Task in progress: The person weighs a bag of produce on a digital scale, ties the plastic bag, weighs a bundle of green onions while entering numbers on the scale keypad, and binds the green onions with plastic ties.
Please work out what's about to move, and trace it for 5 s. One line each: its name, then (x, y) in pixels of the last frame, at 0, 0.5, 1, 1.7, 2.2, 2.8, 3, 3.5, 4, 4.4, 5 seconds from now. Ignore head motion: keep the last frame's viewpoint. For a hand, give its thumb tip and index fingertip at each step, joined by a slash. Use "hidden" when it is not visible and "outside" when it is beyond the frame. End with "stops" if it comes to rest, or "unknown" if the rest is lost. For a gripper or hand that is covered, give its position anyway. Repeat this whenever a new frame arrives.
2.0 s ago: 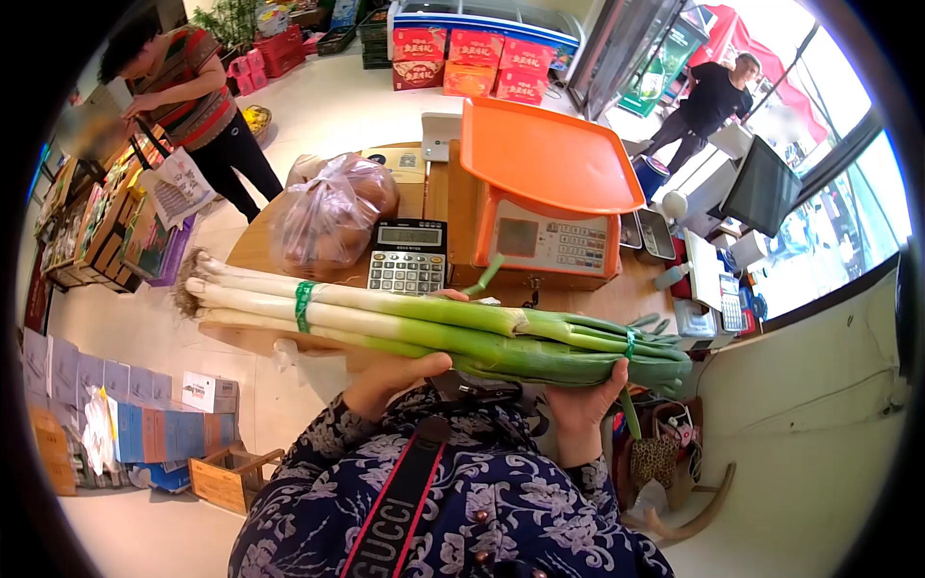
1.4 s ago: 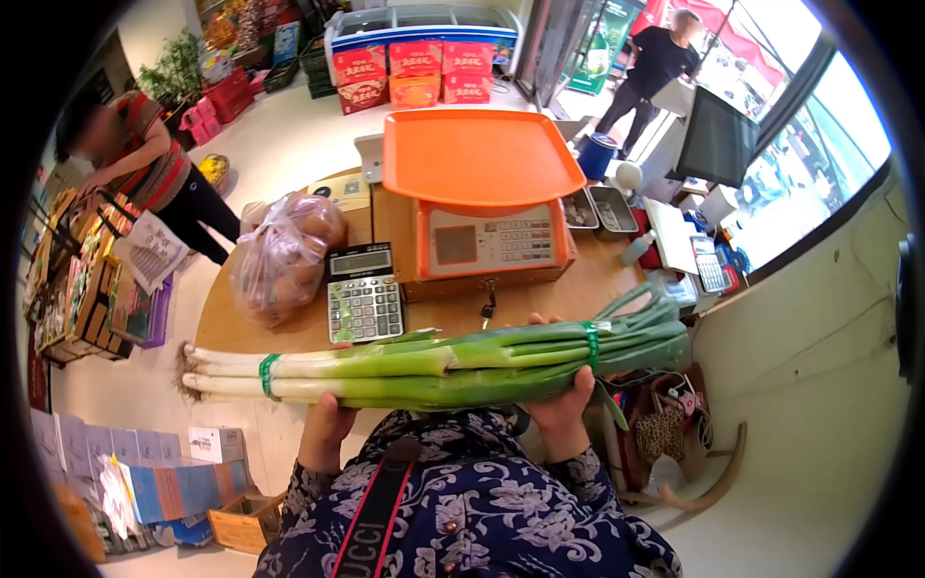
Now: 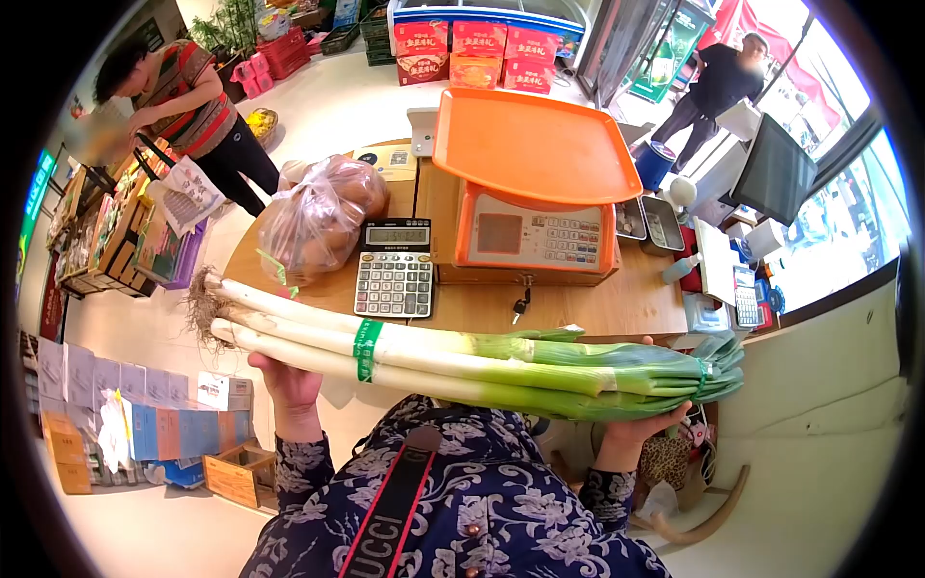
bundle of green onions: (491, 370) (456, 380) (462, 285) (474, 220) (286, 202) (248, 222) (241, 224) (244, 227) (247, 227) (252, 222) (260, 231)
thin green onion leaf strip: (275, 269) (271, 299) hidden hidden (286, 299) (251, 319) (246, 323) (256, 326) (258, 321) (260, 316) (266, 322)
left hand: (249, 362)/(273, 293) (236, 378)/(265, 314) (236, 313)/(261, 263) (367, 244)/(394, 191) (216, 324)/(231, 261) (202, 345)/(214, 285) (198, 351)/(210, 289) (200, 352)/(218, 294) (204, 345)/(224, 290) (205, 338)/(225, 284) (210, 337)/(229, 290)
right hand: (691, 404)/(677, 350) (671, 415)/(662, 347) (716, 291)/(694, 255) (706, 232)/(671, 196) (558, 336)/(567, 324) (497, 338)/(509, 323) (499, 334)/(513, 322) (497, 322)/(512, 314) (523, 318)/(531, 315) (533, 312)/(541, 312) (533, 309)/(542, 301)

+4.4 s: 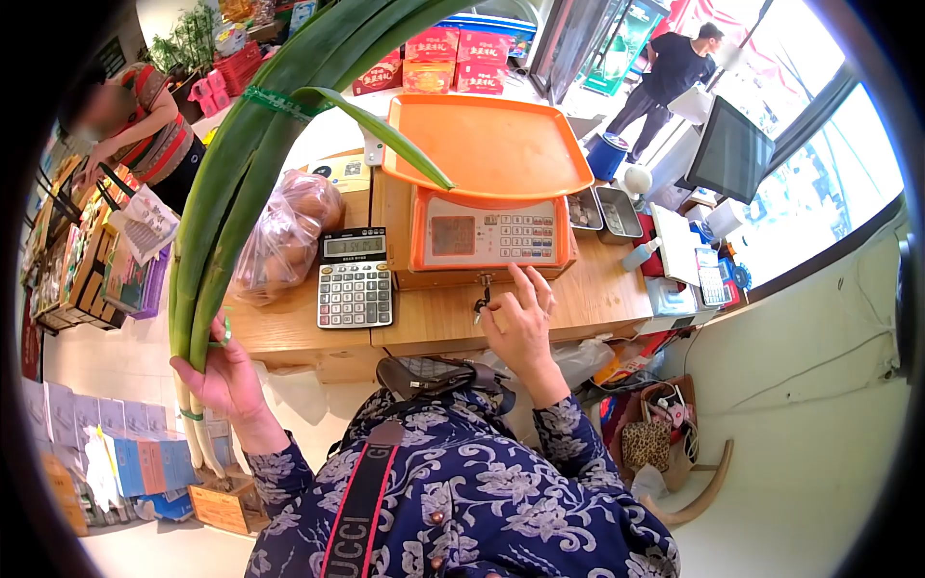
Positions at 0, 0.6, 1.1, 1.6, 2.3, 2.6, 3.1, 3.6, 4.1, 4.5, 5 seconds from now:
bundle of green onions: (210, 243) (218, 250) (238, 256) (277, 243) (331, 352) (297, 367) (254, 362) (275, 349) (292, 349) (269, 362) (223, 330)
left hand: (173, 361)/(189, 306) (178, 360)/(192, 312) (191, 362)/(202, 315) (208, 342)/(227, 298) (254, 384)/(265, 330) (231, 396)/(244, 342) (205, 362)/(224, 338) (210, 338)/(230, 321) (216, 339)/(222, 348) (216, 341)/(219, 352) (198, 297)/(202, 307)
right hand: (490, 309)/(498, 309) (489, 306)/(498, 297) (487, 300)/(500, 292) (497, 305)/(512, 296) (571, 337)/(542, 275) (528, 349)/(503, 301) (396, 411)/(395, 353) (432, 397)/(405, 369) (437, 389)/(419, 371) (419, 432)/(411, 414) (304, 448)/(305, 428)

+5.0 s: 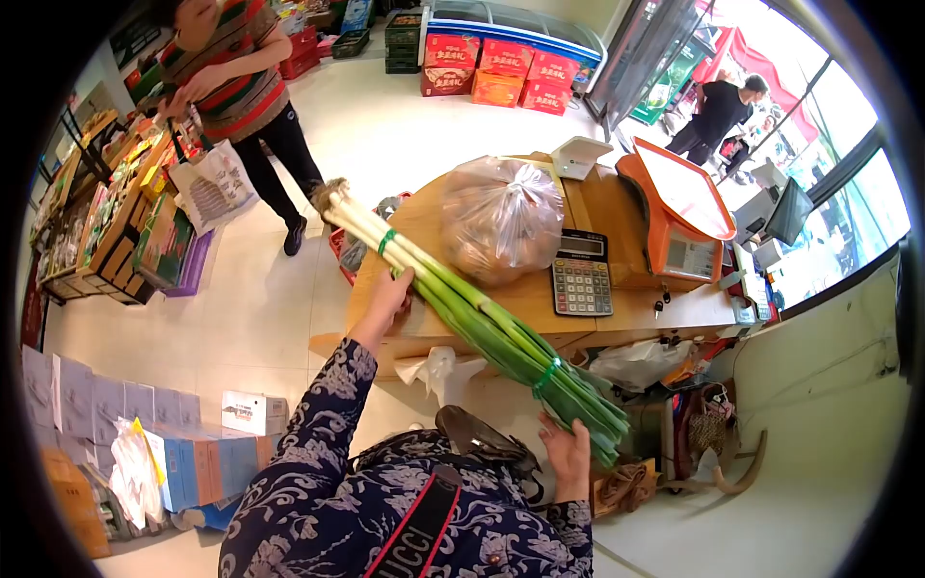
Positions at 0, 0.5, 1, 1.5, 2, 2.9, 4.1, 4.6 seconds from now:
bundle of green onions: (465, 308) (449, 299) (401, 286) (433, 298) (427, 288) (410, 277) (428, 268) (430, 276)
thin green onion leaf strip: hidden (351, 307) (286, 289) (271, 292) (291, 313) (253, 257) (152, 258) (222, 309)
left hand: (412, 267)/(408, 279) (328, 309)/(336, 307) (270, 283)/(277, 282) (267, 278)/(268, 283) (282, 303)/(282, 309) (245, 263)/(243, 259) (119, 240)/(122, 252) (212, 260)/(211, 273)
right hand: (580, 420)/(562, 404) (555, 411)/(523, 407) (435, 363)/(444, 324) (389, 294)/(400, 252) (380, 284)/(391, 243) (379, 278)/(389, 241) (394, 256)/(417, 225) (393, 264)/(415, 230)

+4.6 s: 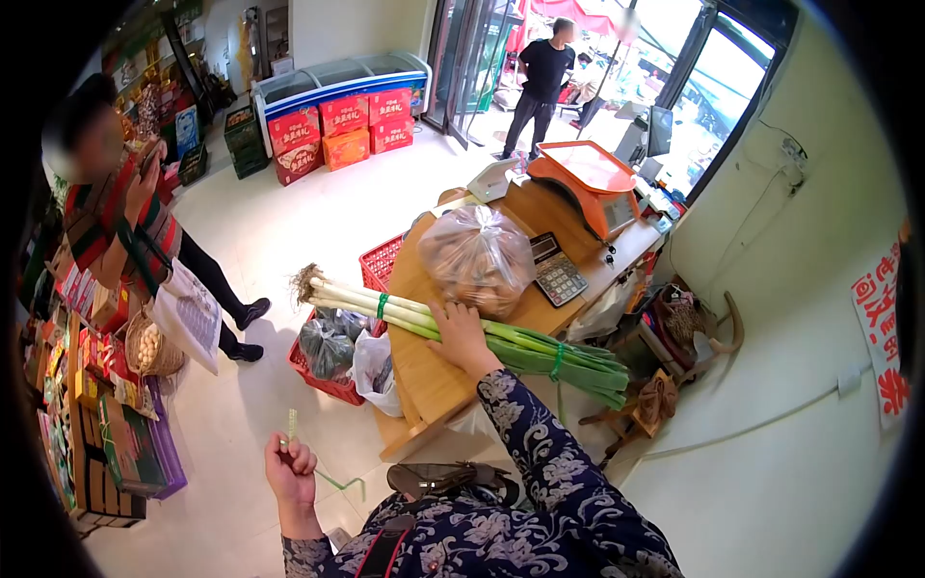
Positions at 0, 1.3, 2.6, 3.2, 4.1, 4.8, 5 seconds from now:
bundle of green onions: (470, 332) (455, 350) (456, 341) (470, 335) (473, 334) (466, 328) (466, 328)
thin green onion leaf strip: (318, 473) (462, 444) (444, 416) (382, 454) (373, 467) (327, 496) (308, 506)
left hand: (271, 434)/(280, 447) (419, 406)/(429, 411) (422, 391)/(429, 398) (349, 410)/(353, 418) (340, 425)/(344, 435) (283, 468)/(292, 475) (274, 490)/(278, 492)
right hand: (431, 341)/(435, 304) (531, 364)/(533, 325) (564, 374)/(566, 330) (546, 382)/(562, 337) (534, 386)/(547, 356) (449, 385)/(447, 360) (404, 391)/(395, 367)

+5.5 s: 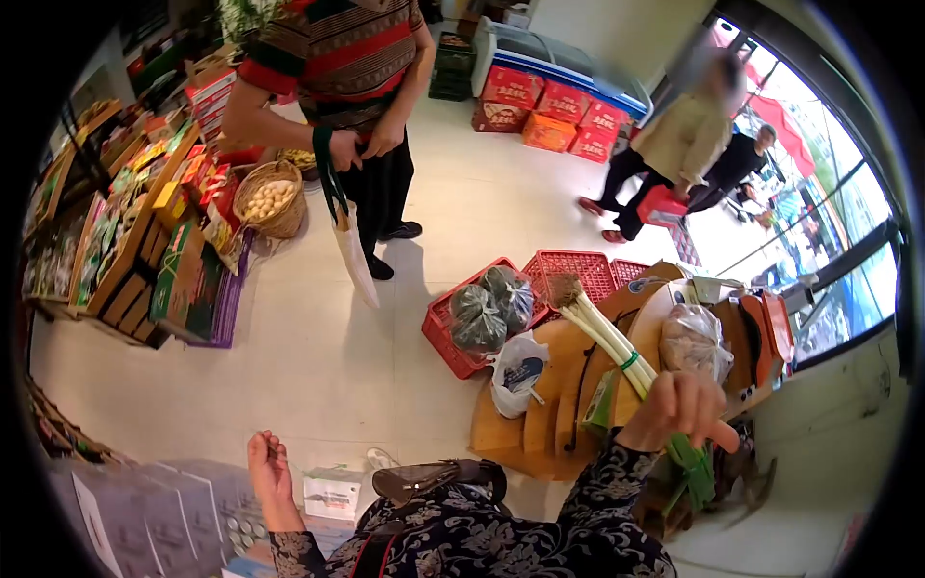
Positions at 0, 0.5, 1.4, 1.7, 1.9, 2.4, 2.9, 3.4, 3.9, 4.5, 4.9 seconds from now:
thin green onion leaf strip: (277, 462) (215, 311) (142, 206) (161, 179) (173, 178) (193, 150) (188, 136) (205, 125) (227, 119) (279, 94) (296, 68)
left hand: (257, 434)/(262, 434) (190, 283)/(193, 286) (137, 192)/(140, 194) (159, 170)/(161, 171) (168, 171)/(171, 171) (193, 145)/(194, 146) (188, 129)/(190, 129) (207, 118)/(210, 118) (224, 111)/(229, 110) (280, 88)/(283, 88) (295, 63)/(298, 63)
right hand: (738, 445)/(702, 439) (525, 201)/(480, 226) (178, 95)/(156, 115) (262, 120)/(255, 125) (284, 132)/(277, 135) (310, 104)/(302, 108) (328, 191)/(329, 180) (310, 122)/(302, 127) (370, 43)/(360, 51) (418, 39)/(408, 46) outside

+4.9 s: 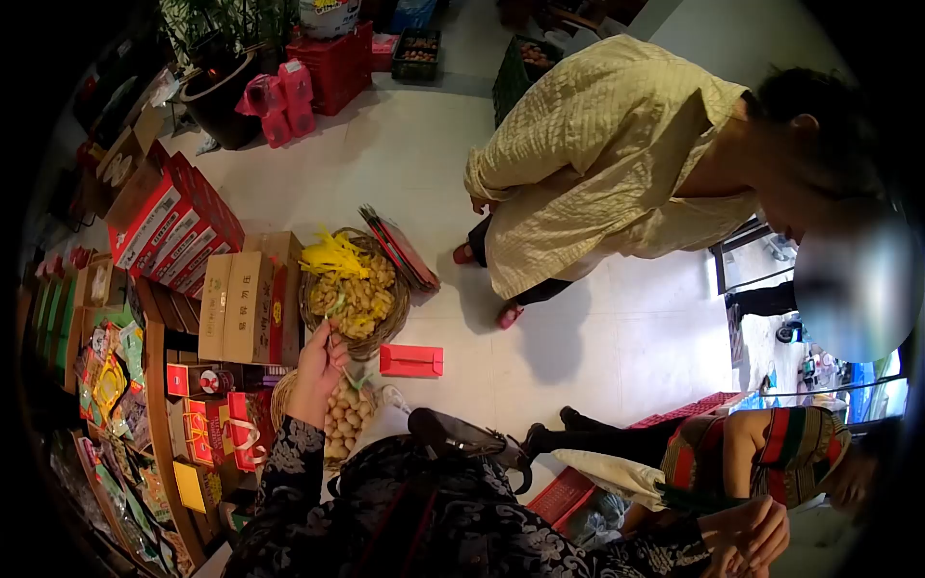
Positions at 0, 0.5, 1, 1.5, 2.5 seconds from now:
thin green onion leaf strip: (341, 354) (351, 298) (347, 286) (394, 194) (461, 291)
left hand: (324, 322)/(335, 322) (340, 286)/(347, 283) (309, 327)/(312, 320) (336, 313)/(341, 308) (470, 301)/(468, 301)
right hand: outside/(760, 564) (418, 303)/(420, 268) (382, 252)/(381, 252) (398, 192)/(399, 198) (459, 276)/(454, 278)

